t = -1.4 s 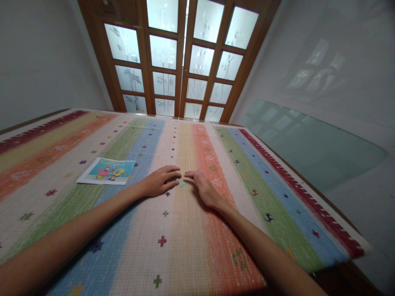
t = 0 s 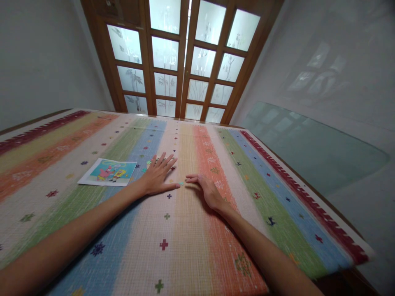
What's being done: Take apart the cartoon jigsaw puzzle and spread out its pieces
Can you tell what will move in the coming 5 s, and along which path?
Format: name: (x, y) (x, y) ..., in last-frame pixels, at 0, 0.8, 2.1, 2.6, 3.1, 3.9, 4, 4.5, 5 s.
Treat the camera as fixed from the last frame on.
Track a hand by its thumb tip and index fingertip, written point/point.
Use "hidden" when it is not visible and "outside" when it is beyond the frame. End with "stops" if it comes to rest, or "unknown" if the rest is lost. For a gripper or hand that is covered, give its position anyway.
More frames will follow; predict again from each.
left hand: (180, 186)/(176, 160) (182, 174)/(177, 160) (172, 167)/(168, 157) (170, 166)/(167, 157) (172, 167)/(163, 156) (171, 166)/(172, 160) (170, 166)/(171, 157) (171, 166)/(171, 156) (170, 166)/(166, 153)
right hand: (200, 176)/(186, 184) (203, 174)/(193, 186) (202, 175)/(193, 189) (202, 175)/(193, 190) (201, 175)/(192, 190) (200, 176)/(192, 193) stops

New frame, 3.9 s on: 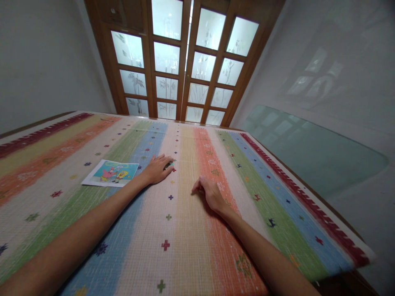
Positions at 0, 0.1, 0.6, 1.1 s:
left hand: (172, 168)/(173, 161) (172, 167)/(172, 159) (172, 168)/(172, 158) (171, 168)/(167, 155)

